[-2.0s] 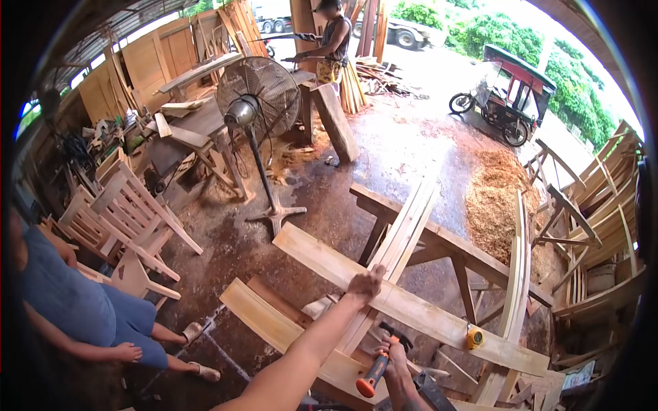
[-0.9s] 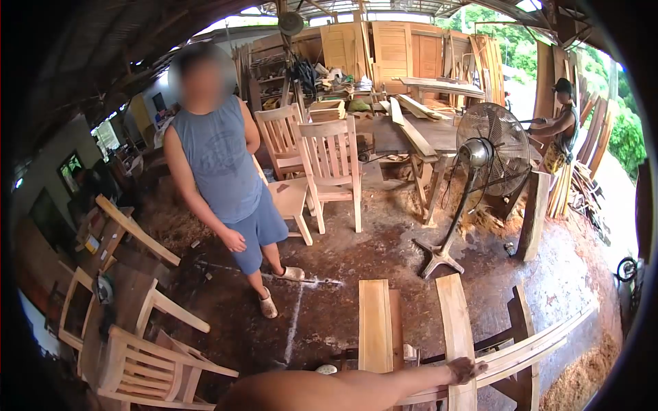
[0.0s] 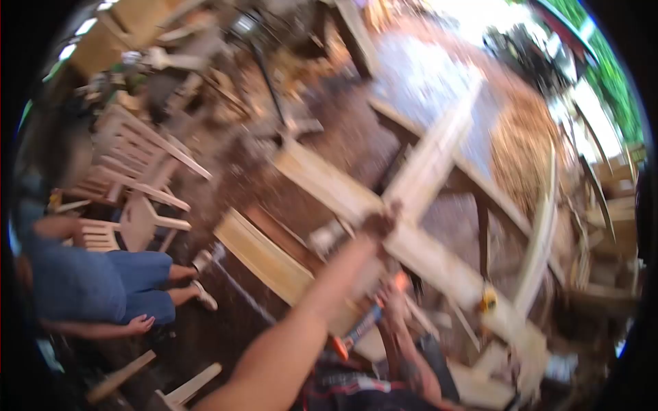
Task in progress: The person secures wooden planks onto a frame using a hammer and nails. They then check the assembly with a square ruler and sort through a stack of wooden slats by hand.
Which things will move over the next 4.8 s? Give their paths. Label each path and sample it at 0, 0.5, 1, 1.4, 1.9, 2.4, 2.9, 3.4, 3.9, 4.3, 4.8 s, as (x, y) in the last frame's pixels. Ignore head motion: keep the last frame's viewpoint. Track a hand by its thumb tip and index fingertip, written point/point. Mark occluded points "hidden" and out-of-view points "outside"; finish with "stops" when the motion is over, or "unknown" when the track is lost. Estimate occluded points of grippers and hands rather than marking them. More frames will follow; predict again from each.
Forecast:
orange and black claw hammer: (374, 312) (382, 314) (380, 315) (384, 299) (380, 311) (378, 314) stops
left hand: (388, 221)/(394, 201) (393, 210)/(395, 205) (393, 222)/(390, 216) (399, 210)/(399, 197) (392, 213)/(397, 201) (394, 210)/(395, 205) stops

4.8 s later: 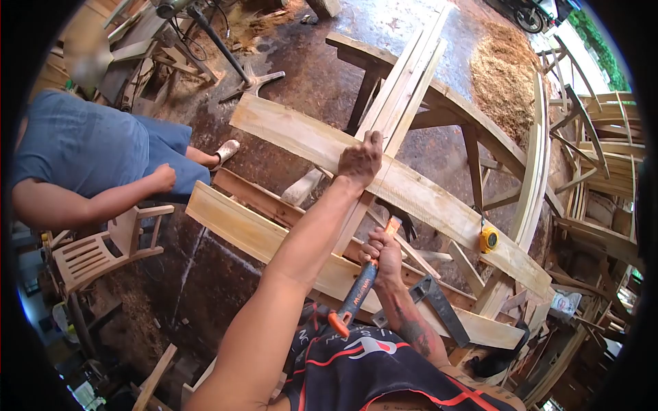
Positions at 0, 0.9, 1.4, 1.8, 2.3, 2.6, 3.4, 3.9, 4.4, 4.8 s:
orange and black claw hammer: (372, 266) (385, 281) (413, 247) (405, 241) (402, 247) (404, 245) (413, 236) (408, 252) (418, 330) (416, 323)
left hand: (375, 143)/(372, 138) (375, 142)/(373, 139) (374, 143)/(375, 132) (371, 128)/(370, 127) (372, 170)/(373, 168) (374, 174)/(377, 172) (372, 179)/(377, 176) (373, 182)/(377, 177) (370, 139)/(375, 135) (372, 139)/(370, 135)
right hand: (372, 229)/(378, 226) (376, 252)/(385, 256) (409, 219)/(412, 221) (400, 219)/(408, 220) (399, 222)/(408, 220) (401, 219)/(407, 218) (404, 220)/(409, 201) (401, 231)/(406, 217) (417, 322)/(424, 307) (413, 314)/(420, 300)

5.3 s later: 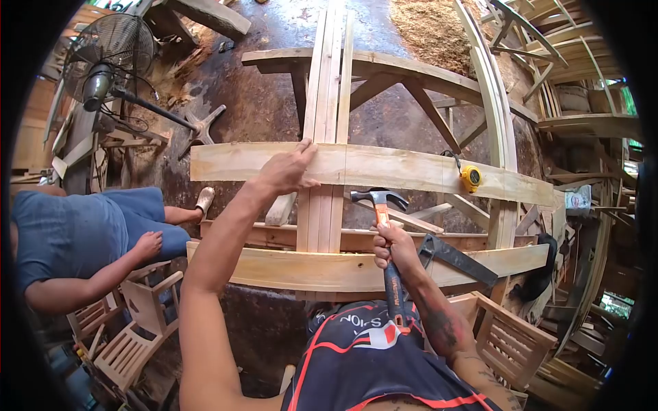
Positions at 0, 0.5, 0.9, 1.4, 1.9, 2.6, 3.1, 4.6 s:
orange and black claw hammer: (389, 255) (377, 253) (377, 254) (377, 252) (407, 282) (412, 264) (396, 234) (402, 220)
left hand: (316, 183)/(311, 140) (313, 185)/(312, 142) (315, 185)/(311, 143) (315, 183)/(313, 143) (321, 115)/(320, 107) (352, 122)/(320, 95) (347, 123)/(321, 101) (343, 125)/(319, 103)
right hand: (381, 223)/(376, 224) (372, 215)/(372, 219) (370, 217)/(368, 219) (368, 218)/(369, 221) (392, 266)/(391, 261) (398, 259)/(398, 252) (383, 232)/(378, 208) (393, 203)/(381, 176)

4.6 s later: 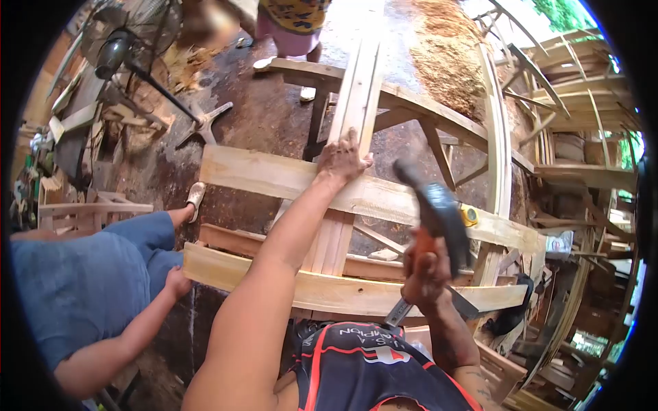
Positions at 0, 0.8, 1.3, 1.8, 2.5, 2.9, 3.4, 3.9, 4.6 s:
orange and black claw hammer: (426, 262) (472, 241) (375, 320) (421, 292) (457, 237) (458, 226) (435, 234) (412, 229) (436, 323)
yellow tape measure: (468, 216) (461, 228) (359, 309) stops
left hand: (365, 156)/(345, 129) (370, 151)/(353, 126) (331, 162)/(313, 145) (346, 162)/(333, 162) (343, 161)/(330, 162) (342, 160)/(330, 161) (341, 158)/(331, 160) (339, 162)/(330, 163) (407, 299)/(417, 275)
right hand: (421, 247)/(411, 221) (459, 230)/(465, 227) (363, 321)/(367, 307) (400, 284)/(407, 274) (450, 233)/(428, 221) (444, 218)/(428, 226) (429, 227)/(415, 230) (393, 210)/(395, 222) (412, 322)/(427, 322)

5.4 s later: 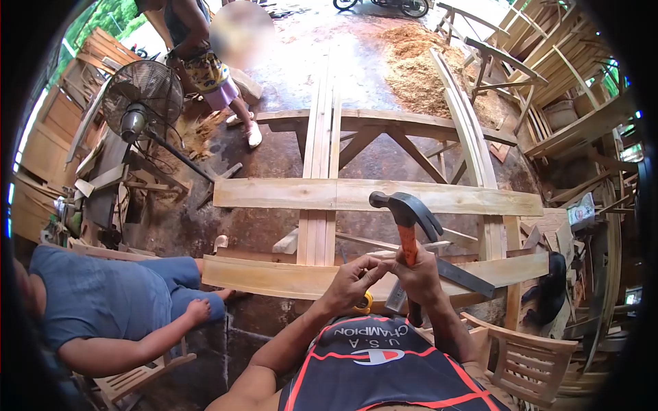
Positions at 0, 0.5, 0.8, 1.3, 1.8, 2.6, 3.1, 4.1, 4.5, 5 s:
orange and black claw hammer: (410, 257) (397, 216) (387, 197) (371, 179) (375, 180) (374, 184) (371, 197) (424, 245) (460, 296) (452, 328)
yellow tape measure: (364, 302) (364, 302) (364, 302) (364, 302) (364, 302) (364, 302) (364, 302) (364, 302) (363, 304) (312, 273)
left hand: (384, 264)/(387, 266) (336, 186)/(337, 183) (329, 176)/(330, 175) (331, 180)/(332, 179) (331, 182)/(332, 179) (306, 167)/(306, 164) (306, 168)/(306, 165) (326, 265)/(329, 261) (363, 312)/(363, 295) (314, 273)/(314, 269)
right hand: (387, 260)/(397, 256) (378, 202)/(387, 207) (370, 190)/(375, 189) (357, 174)/(355, 154) (361, 174)/(355, 157) (360, 172)/(353, 159) (358, 185)/(352, 173) (415, 240)/(420, 222) (454, 292)/(456, 280) (447, 324)/(452, 311)

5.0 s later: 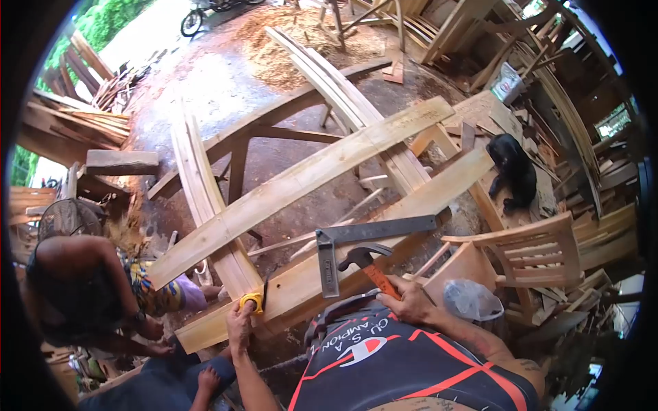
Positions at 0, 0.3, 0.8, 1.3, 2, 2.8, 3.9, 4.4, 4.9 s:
orange and black claw hammer: (393, 292) (415, 287) (440, 154) (430, 144) (440, 143) (451, 157) stops
left hand: (250, 303)/(250, 299) (243, 302)/(232, 294) (368, 159)/(373, 167) (367, 152)/(378, 160) (365, 153)/(373, 160) (364, 149)/(366, 154) (363, 151)/(367, 161) (364, 149)/(369, 155) (362, 150)/(368, 161)
right hand: (382, 292)/(384, 274) (404, 288)/(403, 284) (434, 131)/(435, 136) (423, 124)/(427, 126) (430, 123)/(432, 126) (430, 147)/(436, 147) (429, 153)/(428, 149) (429, 154)/(428, 150) (433, 158)/(435, 154)

